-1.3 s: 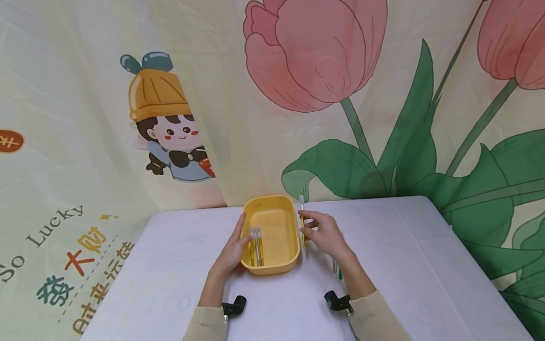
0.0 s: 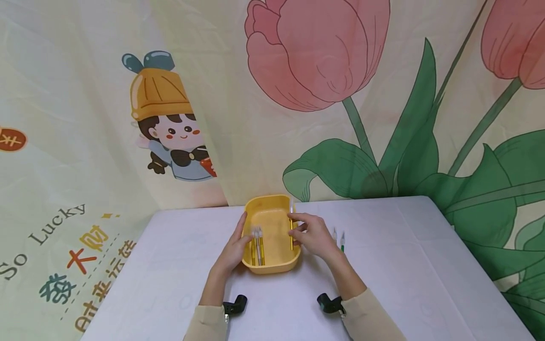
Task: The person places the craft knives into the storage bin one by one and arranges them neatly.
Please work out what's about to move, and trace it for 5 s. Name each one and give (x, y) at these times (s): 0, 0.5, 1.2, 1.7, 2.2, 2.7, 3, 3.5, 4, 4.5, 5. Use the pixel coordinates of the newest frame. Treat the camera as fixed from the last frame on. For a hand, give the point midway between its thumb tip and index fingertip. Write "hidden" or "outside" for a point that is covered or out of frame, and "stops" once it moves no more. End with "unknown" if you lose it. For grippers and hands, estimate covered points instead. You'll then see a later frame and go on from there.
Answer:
gold craft knife: (292, 225) (284, 226) (276, 230) (274, 233) (272, 234) (269, 237) (270, 239) (269, 241) (269, 243) stops
right hand: (274, 223) (266, 224) (258, 228) (256, 230) (253, 230) (250, 234) (251, 234) (251, 235) (250, 237) stops

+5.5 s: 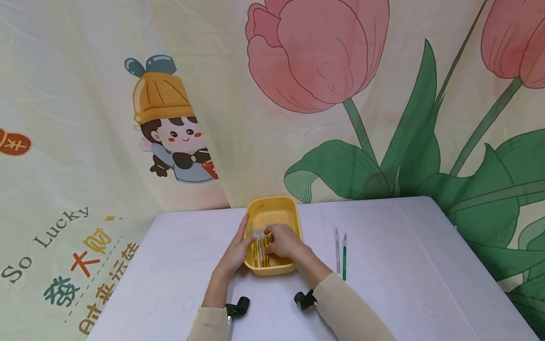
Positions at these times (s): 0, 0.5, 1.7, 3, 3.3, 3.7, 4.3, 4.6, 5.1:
right hand: (251, 241) (251, 239) (258, 224) (276, 217) (280, 216) (285, 216) (294, 219) (298, 222) (305, 224)

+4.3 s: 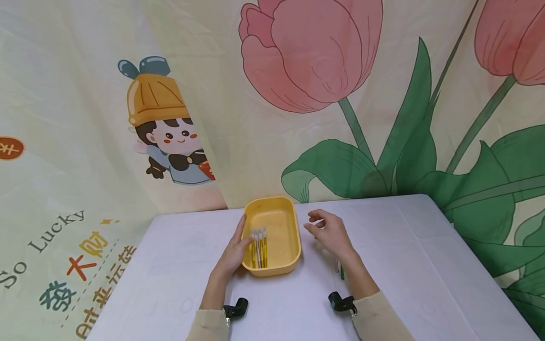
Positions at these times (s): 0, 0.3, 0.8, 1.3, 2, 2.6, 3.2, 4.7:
right hand: (291, 219) (296, 222) (302, 224) (308, 228) (316, 231) (321, 234) (325, 238) (325, 241)

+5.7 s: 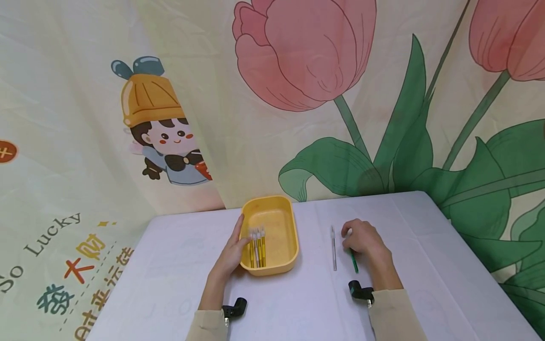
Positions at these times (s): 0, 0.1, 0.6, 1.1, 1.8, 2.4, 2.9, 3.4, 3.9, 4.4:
green craft knife: (353, 252) (355, 250) (353, 243) (345, 235) (337, 230) (326, 224) (317, 224) (313, 222) (306, 220) (302, 221)
right hand: (329, 239) (330, 237) (330, 232) (323, 224) (318, 220) (306, 218) (298, 217) (295, 214) (288, 214) (283, 215)

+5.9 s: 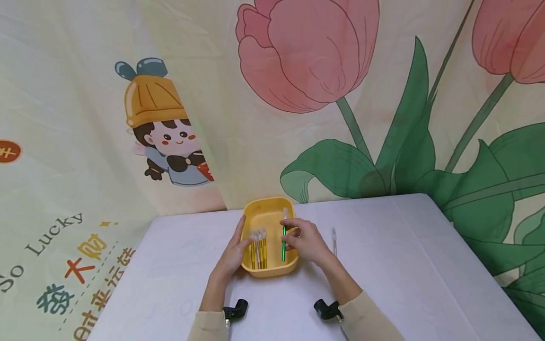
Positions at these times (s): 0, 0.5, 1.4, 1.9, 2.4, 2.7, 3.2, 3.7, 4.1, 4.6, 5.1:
green craft knife: (284, 235) (279, 238) (272, 242) (270, 244) (269, 245) stops
right hand: (267, 229) (261, 232) (253, 236) (251, 238) stops

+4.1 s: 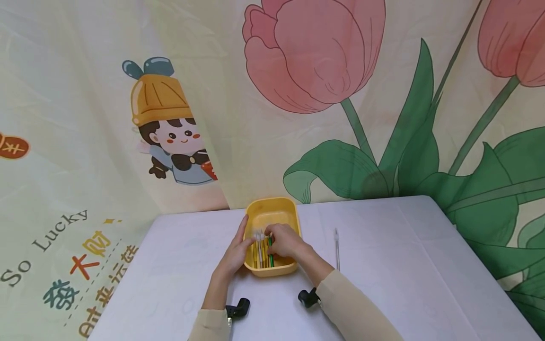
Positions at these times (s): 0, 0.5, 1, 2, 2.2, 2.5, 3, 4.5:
right hand: (251, 242) (251, 240) (252, 240) (249, 234) (251, 230) (252, 227) (261, 223) (293, 213)

